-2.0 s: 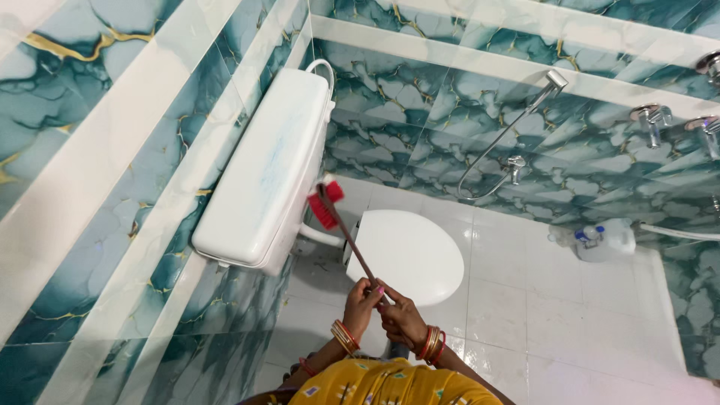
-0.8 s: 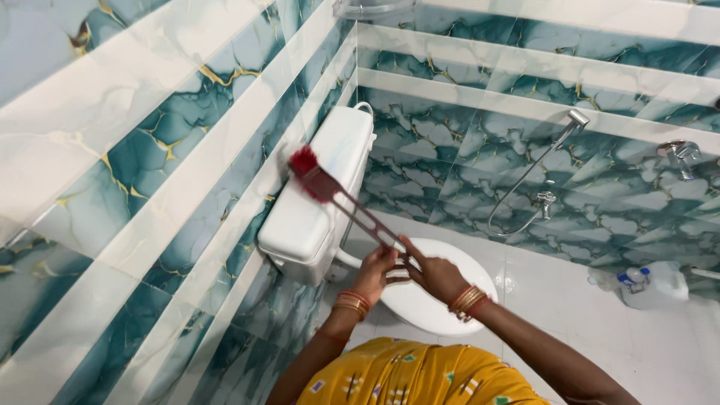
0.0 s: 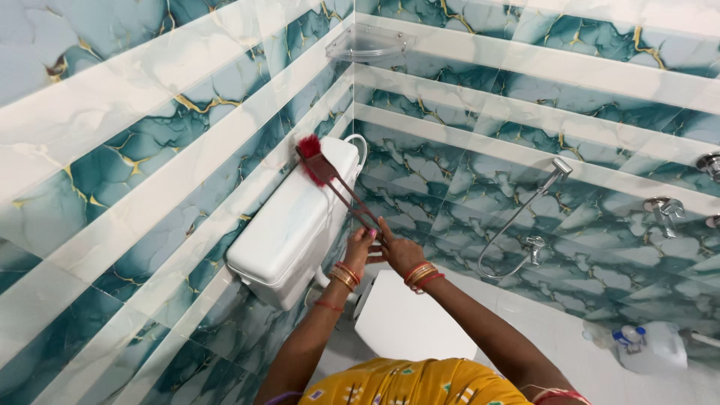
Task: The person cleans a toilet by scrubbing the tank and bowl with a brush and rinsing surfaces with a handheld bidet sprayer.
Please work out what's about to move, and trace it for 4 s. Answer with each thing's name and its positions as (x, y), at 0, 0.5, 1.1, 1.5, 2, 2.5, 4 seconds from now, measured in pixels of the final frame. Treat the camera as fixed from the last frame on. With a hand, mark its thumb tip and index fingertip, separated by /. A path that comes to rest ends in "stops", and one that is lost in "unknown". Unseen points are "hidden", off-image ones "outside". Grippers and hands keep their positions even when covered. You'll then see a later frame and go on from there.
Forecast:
red-bristled toilet brush: (340, 189) (337, 193) (326, 184) (292, 259) (340, 237) (320, 269) (333, 257)
left hand: (374, 231)/(377, 230) (375, 233)/(380, 230) (356, 227)/(361, 229) (346, 307)/(347, 296) (359, 286)/(359, 293) (334, 330)/(336, 336) (347, 269)/(349, 277)
right hand: (380, 248)/(383, 216) (385, 249)/(385, 217) (363, 243)/(366, 215) (354, 329)/(354, 288) (354, 308)/(365, 278) (321, 358)/(325, 332) (341, 289)/(336, 287)

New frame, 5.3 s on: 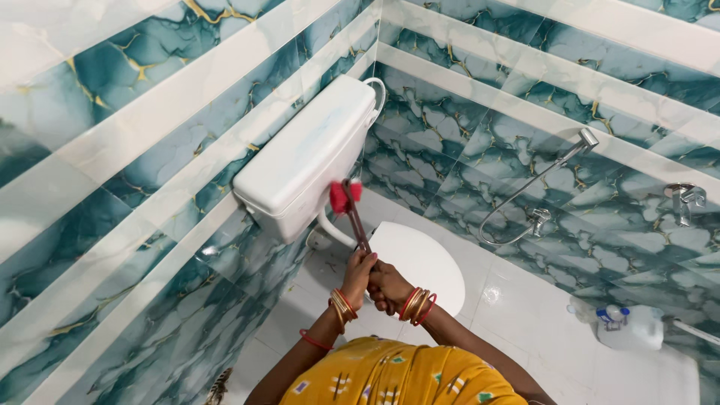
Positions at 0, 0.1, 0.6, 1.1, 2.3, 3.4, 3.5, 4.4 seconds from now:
red-bristled toilet brush: (354, 219) (359, 217) (335, 251) (267, 280) (292, 269) (281, 260) (279, 249) (285, 194)
left hand: (373, 255)/(372, 262) (375, 263)/(373, 268) (368, 289)/(365, 293) (329, 312)/(331, 312) (328, 286)/(336, 287) (326, 280)/(337, 287) (329, 279)/(337, 284) (330, 235)/(333, 235)
right hand: (369, 282)/(363, 279) (367, 289)/(359, 281) (356, 317)/(353, 312) (333, 339)/(321, 314) (347, 312)/(327, 291) (353, 310)/(333, 286) (355, 302)/(340, 279) (342, 266)/(337, 235)

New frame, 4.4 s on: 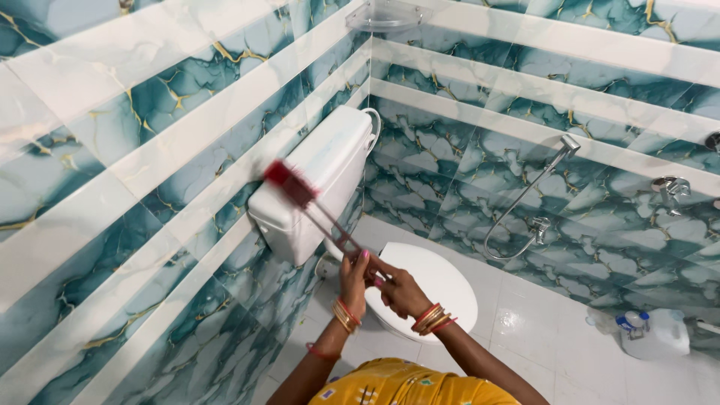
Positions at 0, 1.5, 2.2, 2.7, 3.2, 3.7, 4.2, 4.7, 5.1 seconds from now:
red-bristled toilet brush: (321, 216) (446, 202) (642, 250) (660, 266) (678, 291) (671, 273) (603, 236) (593, 216) (534, 168)
chrome handheld bidet sprayer: (564, 152) (564, 152) (564, 152) (564, 152) (582, 175) (621, 179) (588, 214) (530, 226) (547, 235)
left hand: (363, 253)/(364, 255) (464, 240)/(457, 239) (658, 309)/(654, 305) (592, 195)/(581, 186) (625, 171)/(601, 162) (687, 185)/(654, 174) (693, 216)/(649, 196) (619, 223)/(583, 207) (604, 234)/(584, 228)
right hand: (378, 280)/(371, 252) (486, 266)/(477, 250) (662, 339)/(675, 309) (700, 334)/(688, 315) outside/(715, 331) (714, 318)/(693, 301) (655, 280)/(630, 264) (651, 265)/(624, 248) (591, 224)/(565, 207)

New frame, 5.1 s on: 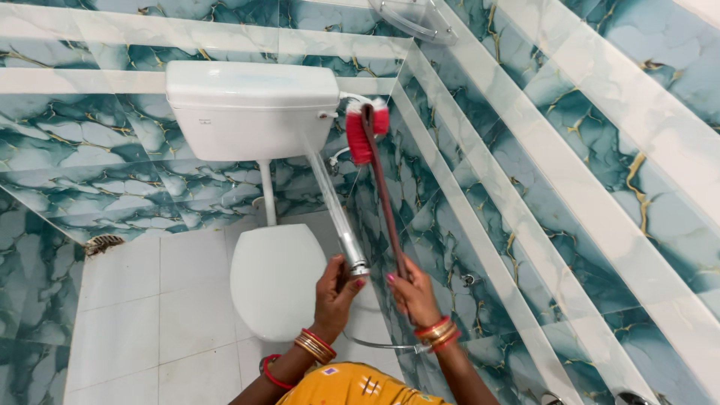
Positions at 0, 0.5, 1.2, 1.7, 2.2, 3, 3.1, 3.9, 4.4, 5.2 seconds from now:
red-bristled toilet brush: (381, 189) (299, 107) (265, 82) (208, 65) (218, 62) (350, 75) (357, 76) (297, 94) (271, 100) (242, 116)
chrome handheld bidet sprayer: (353, 261) (342, 157) (327, 96) (272, 86) (270, 81) (395, 99) (396, 101) (354, 117) (333, 125) (286, 107)
left hand: (361, 277)/(357, 262) (355, 173)/(339, 164) (337, 112)/(328, 106) (286, 102)/(277, 95) (283, 96)/(275, 90) (396, 118)/(391, 106) (399, 120)/(395, 109) (366, 133)/(353, 128) (342, 141)/(329, 134) (300, 116)/(292, 114)
right hand: (392, 278)/(393, 250) (337, 166)/(338, 152) (312, 130)/(314, 124) (263, 115)/(268, 114) (261, 114)/(268, 114) (370, 130)/(367, 117) (375, 133)/(374, 126) (346, 150)/(348, 146) (325, 154)/(328, 152) (294, 123)/(287, 118)

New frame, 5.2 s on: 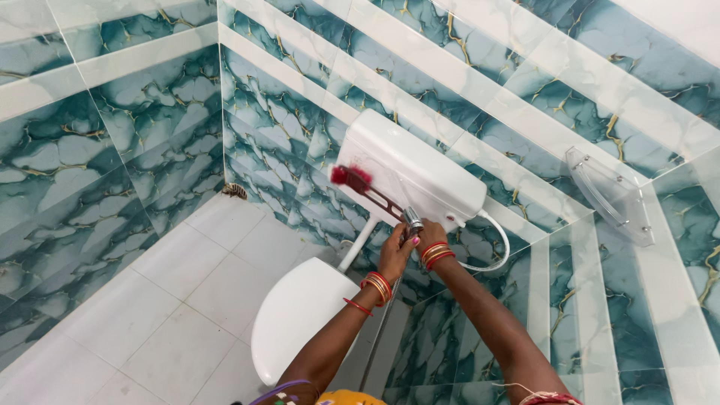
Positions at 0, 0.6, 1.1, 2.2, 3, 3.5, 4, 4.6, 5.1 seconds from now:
red-bristled toilet brush: (377, 197) (353, 180) (409, 217) (455, 274) (464, 219) (447, 201) (482, 202) (484, 218) (475, 202)
chrome handheld bidet sprayer: (412, 223) (384, 211) (451, 260) (488, 320) (471, 275) (476, 254) (486, 256) (501, 267) (478, 242)
left hand: (418, 238)/(413, 229) (389, 226)/(387, 219) (449, 278)/(448, 262) (485, 338)/(484, 327) (470, 295)/(470, 281) (468, 271)/(471, 254) (476, 273)/(476, 253) (491, 280)/(495, 263) (468, 259)/(465, 237)
right hand: (412, 232)/(410, 223) (389, 214)/(394, 209) (447, 263)/(436, 248) (484, 333)/(488, 339) (466, 287)/(467, 285) (452, 263)/(458, 265) (466, 267)/(469, 273) (480, 275)/(484, 279) (463, 254)/(477, 245)

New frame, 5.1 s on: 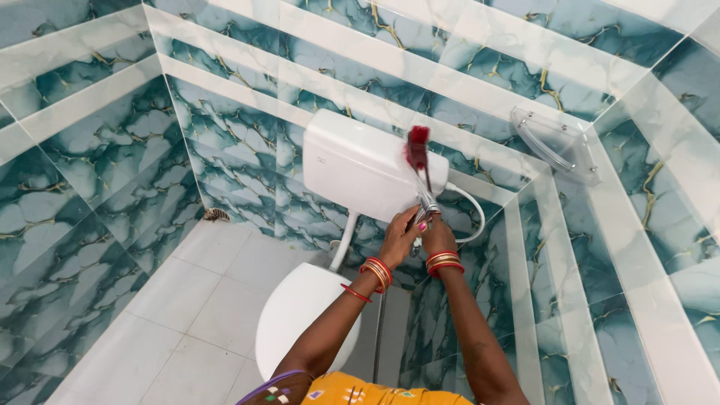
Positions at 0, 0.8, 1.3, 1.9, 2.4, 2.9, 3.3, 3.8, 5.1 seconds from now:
red-bristled toilet brush: (422, 172) (357, 144) (320, 142) (323, 141) (364, 166) (420, 193) (433, 213) (444, 234) (392, 221)
chrome handheld bidet sprayer: (429, 207) (367, 183) (335, 175) (337, 182) (385, 208) (437, 243) (459, 269) (465, 274) (426, 264)
left hand: (422, 225)/(417, 206) (366, 201)/(364, 185) (334, 194)/(332, 177) (335, 199)/(333, 183) (381, 227)/(379, 209) (429, 262)/(427, 242) (451, 286)/(450, 265) (457, 292)/(454, 272) (423, 284)/(419, 265)
right hand: (422, 223)/(434, 212) (378, 198)/(385, 199) (344, 185)/(351, 185) (350, 195)/(357, 197) (379, 224)/(385, 226) (414, 260)/(416, 266) (430, 285)/(431, 289) (435, 297)/(446, 285) (432, 272)/(429, 254)

